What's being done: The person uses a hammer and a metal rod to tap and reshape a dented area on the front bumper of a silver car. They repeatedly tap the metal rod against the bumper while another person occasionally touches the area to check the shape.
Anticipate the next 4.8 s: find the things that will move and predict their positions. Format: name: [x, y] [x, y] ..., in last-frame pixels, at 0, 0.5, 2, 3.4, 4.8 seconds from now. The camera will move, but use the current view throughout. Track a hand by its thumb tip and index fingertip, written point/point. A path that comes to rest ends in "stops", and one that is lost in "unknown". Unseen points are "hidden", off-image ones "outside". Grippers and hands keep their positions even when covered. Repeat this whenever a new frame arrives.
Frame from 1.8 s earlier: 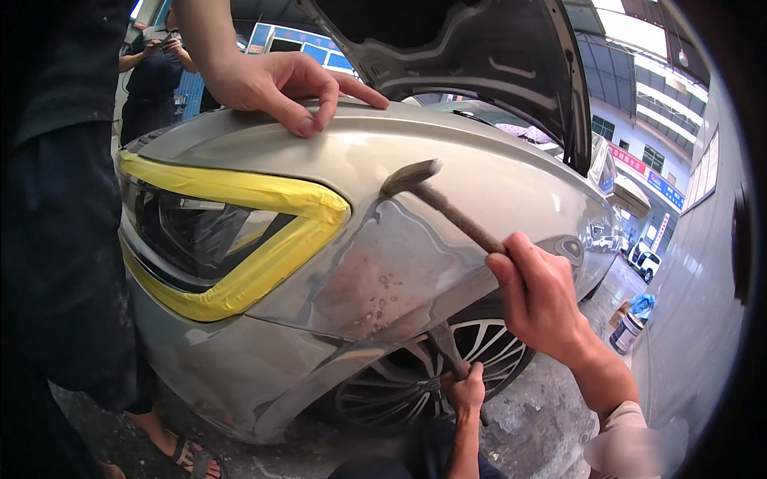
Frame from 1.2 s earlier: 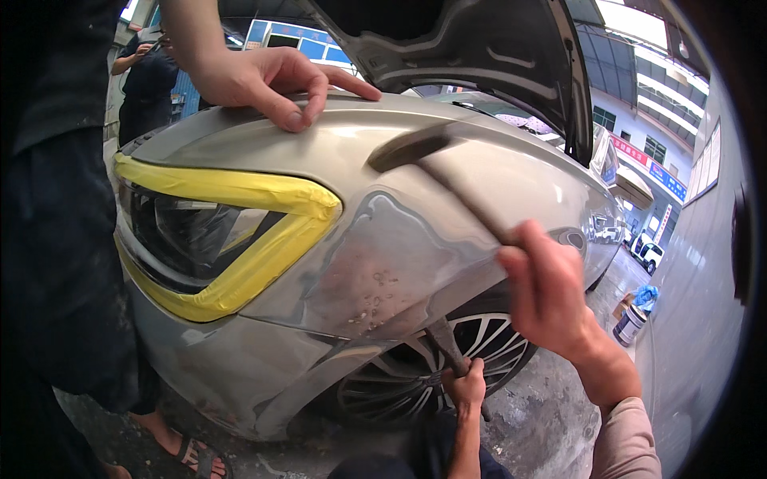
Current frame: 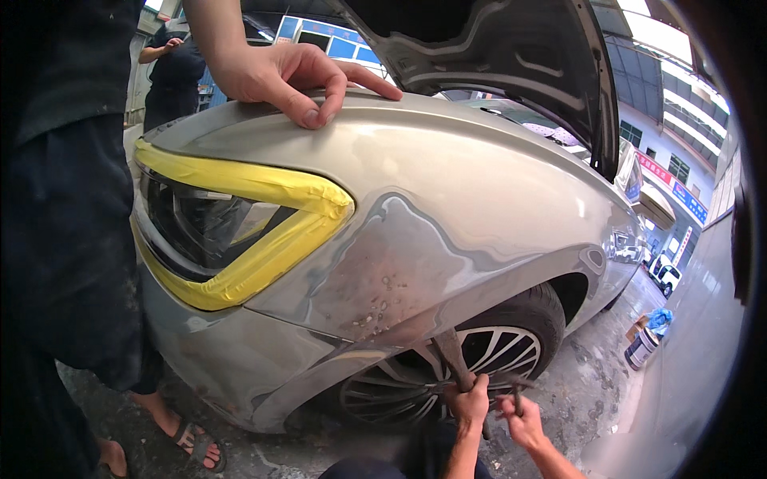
body hammer with wooden handle: [516, 398] [511, 404] [499, 412] [620, 351] [500, 263]
right hand: [503, 400]/[497, 401] [497, 408]/[486, 415] [479, 407]/[470, 404] [604, 351]/[581, 373] [524, 304]/[534, 296]

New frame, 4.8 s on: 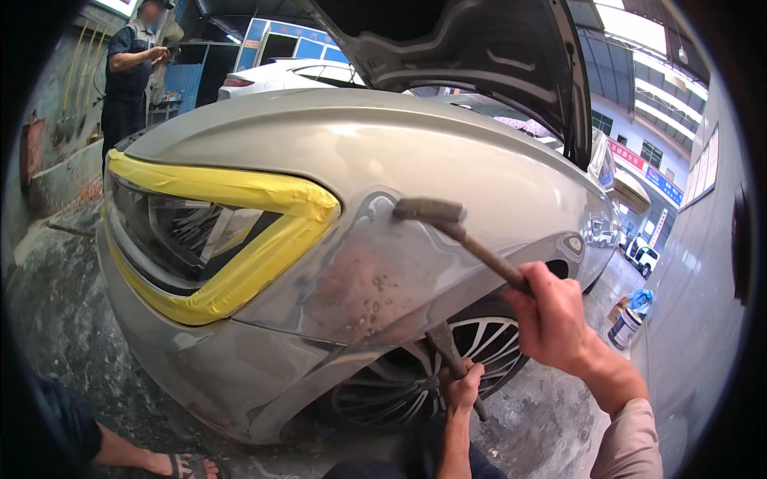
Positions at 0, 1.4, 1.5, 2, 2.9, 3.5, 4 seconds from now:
body hammer with wooden handle: [485, 255] [490, 256] [484, 266] [483, 229] [471, 266] [524, 370] [492, 386]
right hand: [512, 293]/[521, 285] [516, 292]/[526, 287] [517, 293]/[528, 290] [507, 275]/[521, 271] [497, 302]/[504, 298] [510, 379]/[504, 377] [479, 386]/[477, 405]

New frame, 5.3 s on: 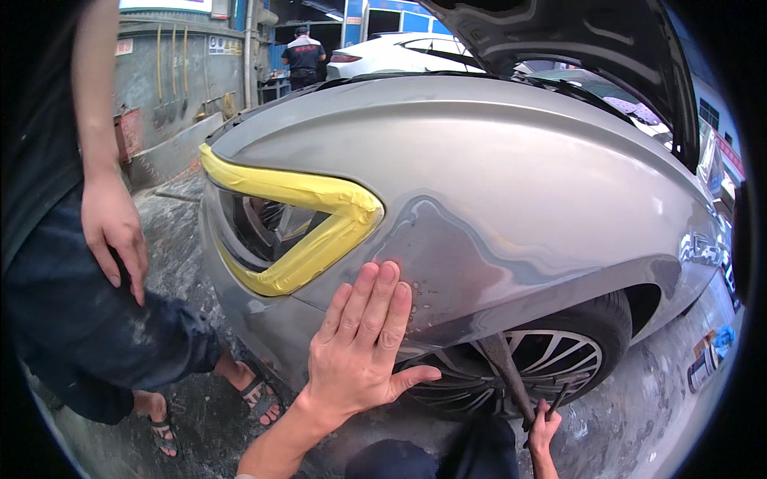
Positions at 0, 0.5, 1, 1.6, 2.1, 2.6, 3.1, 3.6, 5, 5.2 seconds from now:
body hammer with wooden handle: [555, 404] [558, 401] [561, 399] [560, 399] [557, 398] [551, 398] [562, 398] [589, 381] [611, 360] [616, 357]
flat-tipped metal rod: [513, 381] [518, 376] [524, 376] [526, 375] [520, 372] [504, 372] [505, 369] [524, 360] [542, 354] [544, 348]
left hand: [449, 369]/[407, 271] [486, 330]/[435, 196] [441, 366]/[393, 277] [442, 344]/[357, 265] [460, 327]/[353, 259] [517, 390]/[491, 364] [500, 351]/[516, 371] [540, 342]/[543, 370] [560, 332]/[558, 352] [563, 326]/[560, 347]
right hand: [542, 402]/[533, 418] [545, 399]/[533, 418] [545, 399]/[534, 416] [545, 400]/[534, 413] [544, 398]/[533, 411] [538, 398]/[530, 414] [552, 395]/[544, 413] [575, 381]/[567, 392] [594, 361]/[589, 376] [601, 355]/[596, 371]

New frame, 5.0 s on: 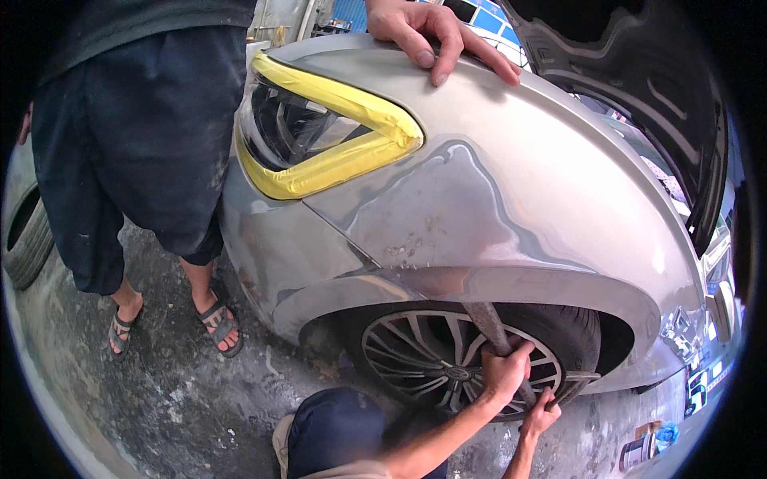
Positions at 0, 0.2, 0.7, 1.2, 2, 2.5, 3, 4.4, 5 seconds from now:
body hammer with wooden handle: [566, 394] [571, 392] [604, 428] [578, 334] [526, 348] [517, 327] [572, 411] [544, 413] [529, 413]
flat-tipped metal rod: [508, 356] [512, 353] [518, 358] [497, 352] [486, 346] [496, 347] [480, 354] stops
left hand: [532, 341]/[525, 359] [536, 336]/[528, 355] [542, 335]/[532, 353] [538, 343]/[531, 358] [538, 340]/[535, 353] [540, 346]/[536, 352] [516, 350]/[511, 363] [519, 348]/[509, 365] [506, 352]/[498, 372]
right hand: [549, 389]/[540, 401] [558, 385]/[548, 399] [604, 405]/[585, 426] [555, 375]/[554, 371] [517, 356]/[528, 346] [513, 360]/[524, 351] [542, 393]/[534, 392] [525, 407]/[510, 416] [509, 410]/[496, 419]

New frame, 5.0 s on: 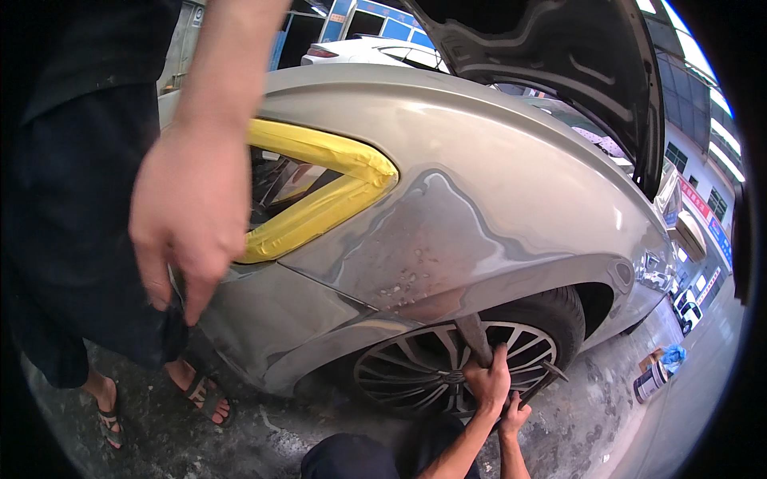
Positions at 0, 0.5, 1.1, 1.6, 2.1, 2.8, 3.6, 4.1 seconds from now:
body hammer with wooden handle: [535, 389] [537, 419] [496, 449] [504, 461] [459, 453] [519, 447] [421, 451] [422, 442]
flat-tipped metal rod: [485, 358] [483, 382] [473, 442] [481, 469] [450, 469] [468, 464] stops
left hand: [498, 344]/[497, 364] [505, 386]/[503, 402] [487, 438]/[482, 440] [520, 428]/[515, 416] [294, 262]/[227, 230] [398, 322]/[348, 249] [387, 372]/[401, 279] [422, 346]/[445, 253]
right hand: [515, 393]/[505, 405] [525, 419]/[520, 434] [492, 452]/[488, 465] [496, 471]/[502, 478] [458, 462]/[465, 468] [508, 455]/[508, 470] [414, 469]/[407, 476] [412, 444]/[402, 445]

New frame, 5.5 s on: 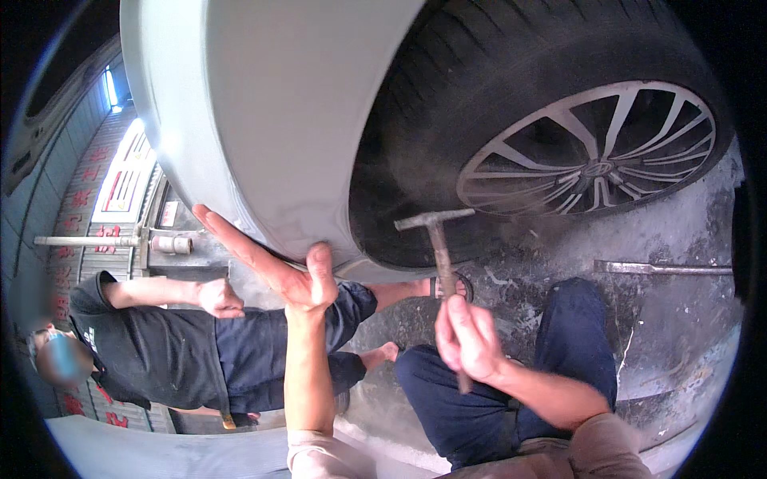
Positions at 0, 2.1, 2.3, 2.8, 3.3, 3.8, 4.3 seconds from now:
body hammer with wooden handle: [445, 275] [453, 278] [437, 278] [484, 276] [588, 366] [584, 365] [559, 332]
left hand: [328, 247]/[204, 221] [308, 244]/[240, 217] [285, 249]/[246, 227] [321, 257]/[281, 241] [356, 278]/[329, 265] [374, 273]/[338, 256] [333, 287]/[273, 266]
right hand: [457, 302]/[445, 338] [460, 281]/[441, 335] [454, 266]/[445, 324] [498, 282]/[488, 334] [589, 370]/[566, 397] [581, 366]/[564, 393] [551, 338]/[555, 361]

